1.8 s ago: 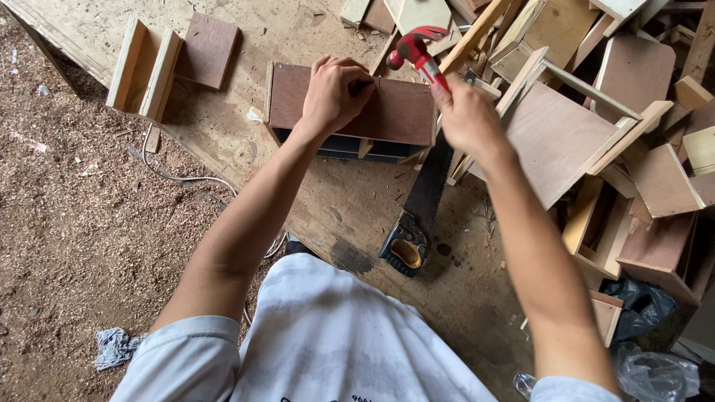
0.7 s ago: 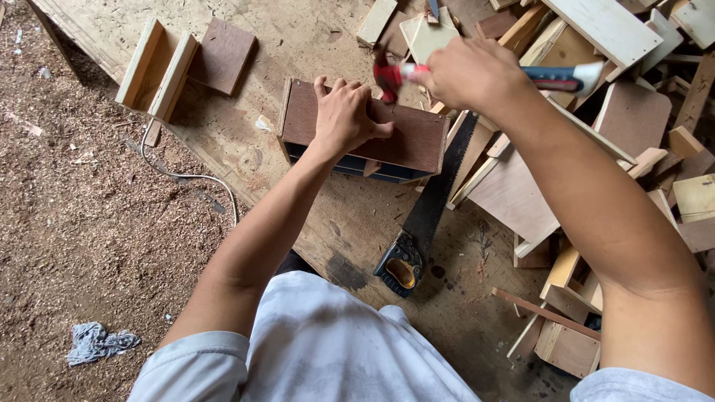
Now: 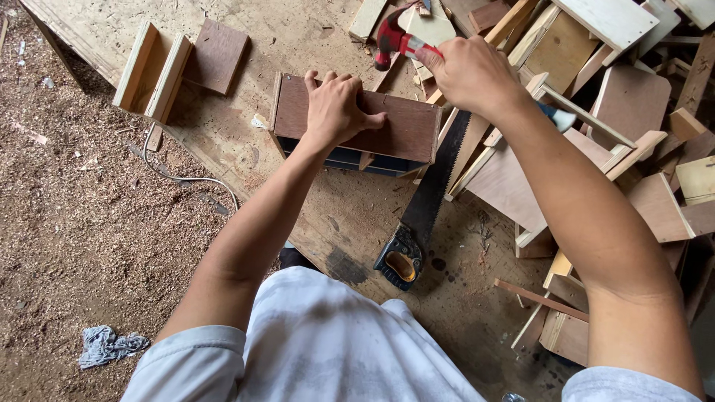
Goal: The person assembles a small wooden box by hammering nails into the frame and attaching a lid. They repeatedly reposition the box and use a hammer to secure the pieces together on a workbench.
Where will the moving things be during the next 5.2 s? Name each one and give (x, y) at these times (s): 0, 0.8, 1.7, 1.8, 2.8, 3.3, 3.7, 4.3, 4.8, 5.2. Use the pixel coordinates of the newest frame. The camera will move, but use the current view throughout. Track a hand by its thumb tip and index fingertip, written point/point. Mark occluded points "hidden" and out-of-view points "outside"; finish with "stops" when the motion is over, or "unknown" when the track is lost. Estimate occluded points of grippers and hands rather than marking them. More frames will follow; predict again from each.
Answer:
red claw hammer: (460, 74) (478, 54) (449, 99) (450, 97) (441, 94) (433, 107) (429, 101) (448, 108) (435, 118) (438, 113)
left hand: (384, 119)/(356, 103) (384, 124)/(352, 106) (373, 99)/(360, 78) stops
right hand: (424, 57)/(447, 81) (412, 60)/(447, 74) (438, 99)/(450, 115) (441, 98)/(447, 110) (435, 93)/(438, 106) (423, 99)/(432, 94) (409, 94)/(429, 97) (440, 92)/(437, 117) (429, 117)/(431, 131) (433, 110)/(433, 126)

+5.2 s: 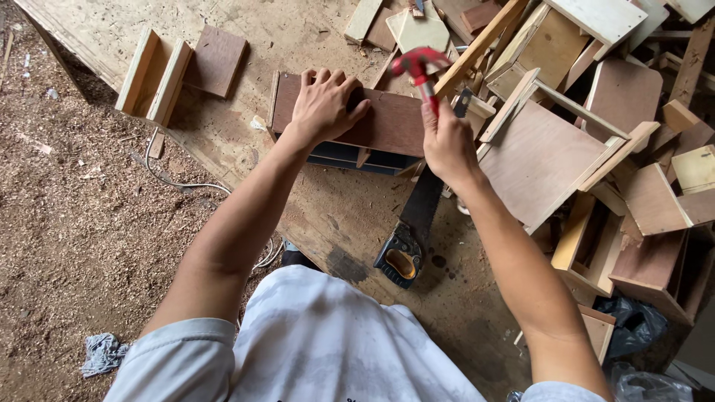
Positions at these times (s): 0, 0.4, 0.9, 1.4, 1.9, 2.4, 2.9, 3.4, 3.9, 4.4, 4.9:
red claw hammer: (432, 112) (433, 118) (433, 119) (418, 126) (430, 115) (429, 117) (418, 125) (416, 126) (421, 115) (416, 128) (467, 139)
left hand: (369, 104)/(353, 83) (368, 104)/(352, 81) (367, 106)/(351, 86) (367, 106)/(352, 84) (365, 103)/(353, 86) (359, 98)/(351, 86) (361, 94)/(353, 84) (363, 98)/(353, 86) (362, 99)/(354, 88) (369, 109)/(356, 80) (333, 137)/(328, 69)
right hand: (428, 108)/(428, 124) (431, 108)/(426, 121) (428, 111)/(422, 122) (410, 123)/(413, 140) (426, 112)/(420, 118) (425, 112)/(422, 117) (410, 125)/(417, 139) (407, 124)/(417, 135) (413, 107)/(416, 117) (408, 126)/(413, 143) (464, 122)/(458, 147)

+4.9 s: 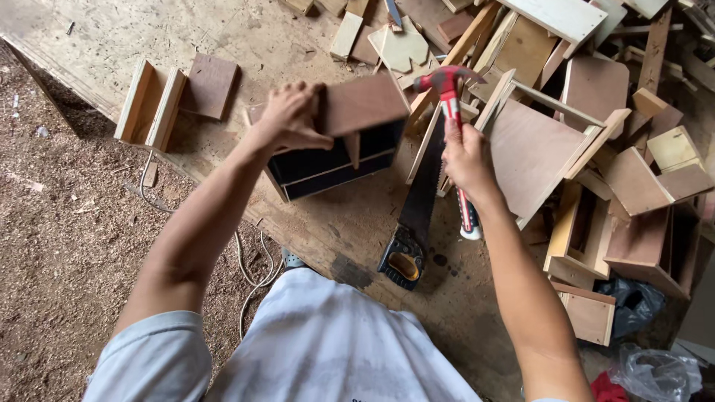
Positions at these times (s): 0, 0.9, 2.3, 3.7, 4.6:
red claw hammer: (457, 140) (436, 146) (388, 178) (359, 166) (367, 172)
wooden box with dividers: (333, 136) (336, 115) (328, 153) stops
left hand: (327, 147)/(318, 82) (290, 120)/(277, 89) (317, 148)/(310, 142) (319, 148)/(312, 146) (319, 151)/(313, 139)
right hand: (453, 123)/(449, 147) (422, 133)/(422, 148) (381, 172)/(383, 179) (352, 160)/(359, 168) (359, 167)/(365, 175)

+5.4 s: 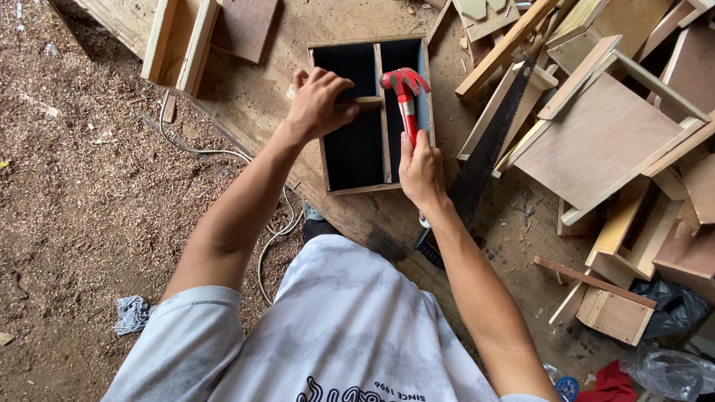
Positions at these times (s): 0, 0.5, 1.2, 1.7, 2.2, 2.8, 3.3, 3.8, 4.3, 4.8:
red claw hammer: (413, 138) (413, 137) (420, 140) (417, 139) (403, 143) (403, 136) (403, 141) (416, 128) (399, 136) (415, 145)
left hand: (354, 111)/(349, 88) (329, 93)/(318, 59) (364, 109)/(354, 105) (363, 110)/(351, 105) (362, 109)/(351, 104) (362, 105)/(350, 102) (363, 107)/(351, 102) (311, 101)/(306, 79) (324, 108)/(313, 81) (332, 137)/(313, 97)
right hand: (404, 134)/(406, 146) (405, 135)/(409, 145) (412, 136)/(418, 146) (410, 135)/(411, 146) (398, 138)/(401, 149) (396, 133)/(400, 142) (395, 138)/(402, 147) (410, 127)/(409, 130) (391, 132)/(397, 141) (406, 137)/(407, 149)

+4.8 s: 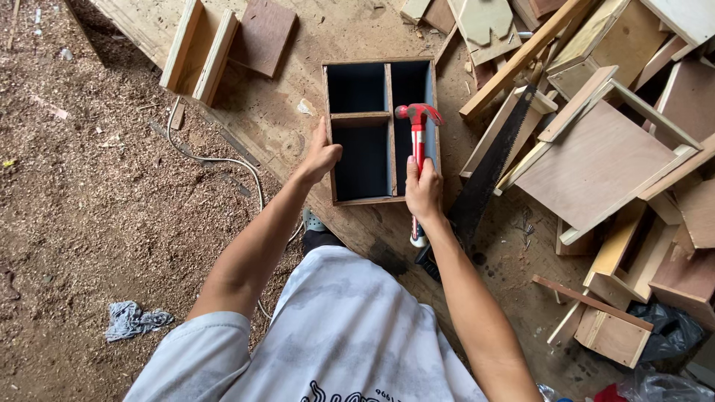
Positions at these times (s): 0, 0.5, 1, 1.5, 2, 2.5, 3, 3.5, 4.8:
red claw hammer: (419, 165) (431, 159) (473, 143) (470, 156) (443, 174) (425, 179) (385, 155) (384, 154) (374, 154)
wooden box with dividers: (382, 131) (358, 91) (385, 99) (379, 95) (343, 116) (341, 129) (346, 134) (338, 130) (345, 129)
left hand: (338, 154)/(320, 115) (356, 95)/(357, 37) (404, 126)/(382, 43) (382, 107)/(362, 32) (296, 114)/(295, 114) (336, 123)/(325, 115) (337, 126)/(324, 118) (310, 82)/(306, 60) (323, 119)/(321, 115)
right hand: (411, 158)/(411, 169) (424, 156)/(423, 171) (464, 140)/(463, 154) (463, 151)/(456, 165) (436, 162)/(433, 177) (417, 169)/(416, 184) (377, 152)/(383, 160) (376, 145)/(381, 157) (366, 147)/(374, 158)

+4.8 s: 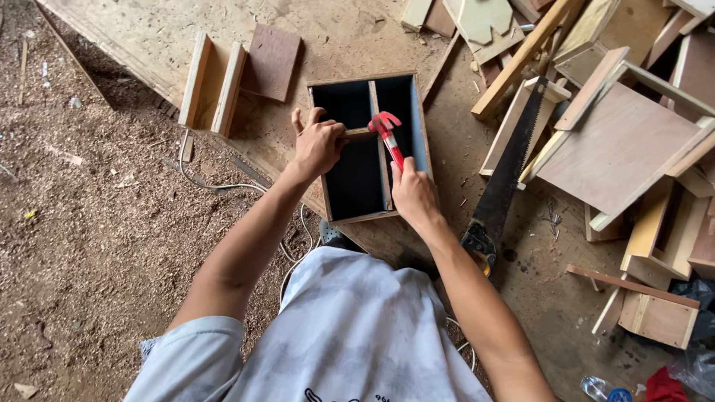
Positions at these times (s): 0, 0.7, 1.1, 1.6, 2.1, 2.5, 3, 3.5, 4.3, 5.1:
red claw hammer: (401, 168) (403, 157) (403, 163) (398, 170) (395, 173) (410, 178) (435, 200) (457, 211) (522, 155) (505, 201)
wooden box with dividers: (370, 147) (368, 145) (368, 147) (370, 148) (370, 150) (367, 149) (368, 157) (379, 169) (429, 116) (423, 135)
left hand: (346, 140)/(343, 136) (344, 139)/(342, 136) (345, 141)/(341, 133) (345, 142)/(342, 135) (345, 143)/(341, 136) (340, 136)/(328, 104) (321, 125)/(301, 101) (352, 120)/(347, 97) (345, 105)/(346, 99) (341, 131)/(344, 116)
right hand: (393, 162)/(401, 171) (395, 156)/(402, 166) (396, 160)/(399, 171) (393, 165)/(398, 173) (390, 168)/(397, 176) (404, 170)/(407, 181) (418, 190)/(429, 200) (433, 205)/(453, 210) (509, 147)/(519, 147) (494, 189)/(500, 192)

